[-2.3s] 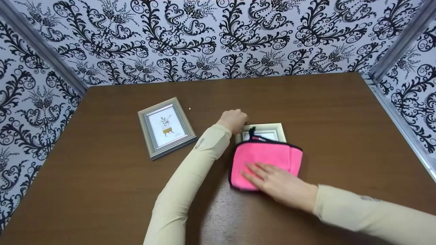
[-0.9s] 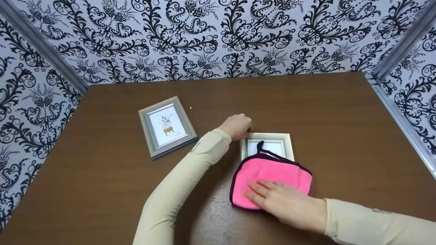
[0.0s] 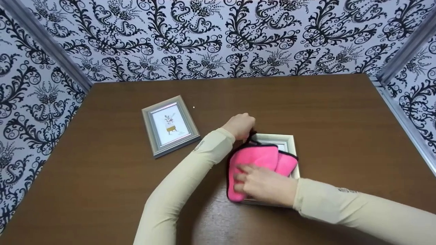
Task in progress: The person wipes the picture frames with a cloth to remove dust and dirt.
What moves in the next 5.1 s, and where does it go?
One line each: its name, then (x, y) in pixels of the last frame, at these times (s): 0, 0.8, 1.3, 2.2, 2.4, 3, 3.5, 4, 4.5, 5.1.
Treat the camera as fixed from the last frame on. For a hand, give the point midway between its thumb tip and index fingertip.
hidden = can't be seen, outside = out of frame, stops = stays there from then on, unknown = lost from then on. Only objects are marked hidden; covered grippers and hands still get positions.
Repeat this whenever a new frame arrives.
pink cloth with black trim: (259, 169) (259, 156) (258, 176) (263, 184) (272, 160) (271, 136) (271, 136) (274, 137) (283, 127) (272, 141)
cream-gold picture frame: (272, 165) (272, 168) (275, 164) (275, 164) (277, 167) (274, 168) (274, 168) (274, 167) (281, 175) (281, 175)
left hand: (249, 133) (249, 134) (250, 135) (250, 136) (240, 141) (257, 192) (257, 193) (250, 188) (249, 184) (245, 186)
right hand: (244, 191) (242, 175) (245, 199) (258, 203) (267, 175) (260, 149) (255, 148) (258, 149) (274, 135) (257, 158)

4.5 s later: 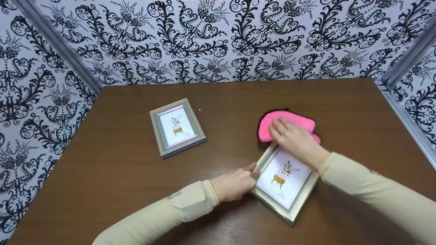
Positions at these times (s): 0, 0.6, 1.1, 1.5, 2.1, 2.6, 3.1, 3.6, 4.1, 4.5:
pink cloth with black trim: (287, 129) (276, 143) (296, 128) (291, 144) (292, 139) (301, 120) (323, 112) (332, 118) (331, 123) (327, 125)
cream-gold picture frame: (285, 176) (285, 176) (284, 176) (285, 176) (284, 174) (278, 155) (276, 123) (294, 108) stops
left hand: (253, 185) (249, 187) (251, 187) (250, 186) (254, 184) (251, 180) (261, 146) (278, 135) (255, 129) (194, 143)
right hand: (279, 137) (262, 159) (280, 140) (274, 157) (277, 143) (304, 113) (334, 100) (345, 106) (343, 112) (341, 114)

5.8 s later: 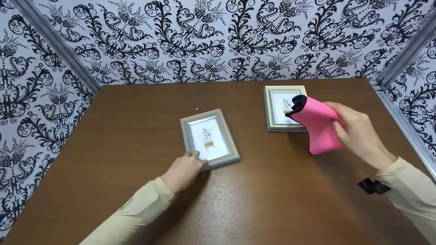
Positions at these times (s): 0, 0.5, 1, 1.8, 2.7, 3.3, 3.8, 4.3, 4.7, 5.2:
pink cloth with black trim: (317, 123) (310, 124) (285, 122) (254, 130) (250, 130) (244, 132) (232, 136) (275, 138) (241, 141) (234, 145)
grey-beige picture frame: (208, 140) (241, 160) (254, 172) stops
left hand: (202, 168) (228, 191) (239, 206) (234, 198) (235, 203) stops
right hand: (330, 112) (323, 112) (292, 112) (250, 139) (255, 136) (239, 142) (236, 146) (269, 148) (235, 152) (236, 158)

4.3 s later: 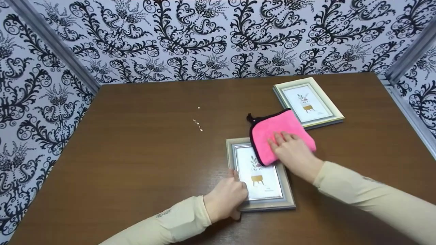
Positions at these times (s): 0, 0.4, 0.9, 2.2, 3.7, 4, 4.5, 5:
pink cloth with black trim: (281, 137) (246, 141) (238, 145) (286, 174) (276, 131) (289, 149) (296, 171) (287, 144)
right hand: (274, 147) (239, 152) (241, 158) (292, 188) (280, 141) (287, 158) (295, 183) (285, 156)

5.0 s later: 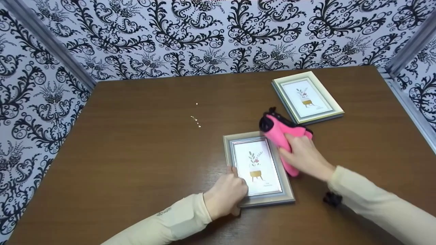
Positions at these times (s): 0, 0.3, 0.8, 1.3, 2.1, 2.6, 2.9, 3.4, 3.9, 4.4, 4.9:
pink cloth with black trim: (286, 140) (295, 170) (291, 151) (270, 131) (255, 140) (271, 144) (254, 145) (247, 150) (280, 154) (279, 155) (275, 155)
grey-beige picture frame: (257, 168) (256, 168) (259, 165) (262, 163) stops
left hand: (238, 201) (238, 201) (244, 198) (249, 198) (250, 198) (250, 191) (249, 196) (251, 198) (251, 194) (232, 153) (231, 136)
right hand: (284, 152) (294, 184) (288, 166) (261, 147) (258, 152) (264, 158) (250, 160) (253, 165) (274, 163) (273, 169) (268, 168)

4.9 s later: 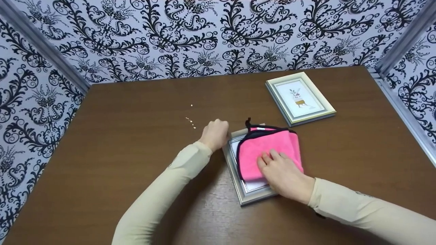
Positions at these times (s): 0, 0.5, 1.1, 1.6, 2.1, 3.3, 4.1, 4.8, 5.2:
pink cloth with black trim: (269, 154) (251, 165) (277, 158) (256, 169) (259, 179) (252, 189) (299, 178) (307, 192) (288, 201)
right hand: (262, 168) (252, 179) (273, 171) (252, 182) (263, 193) (257, 204) (307, 191) (299, 207) (279, 215)

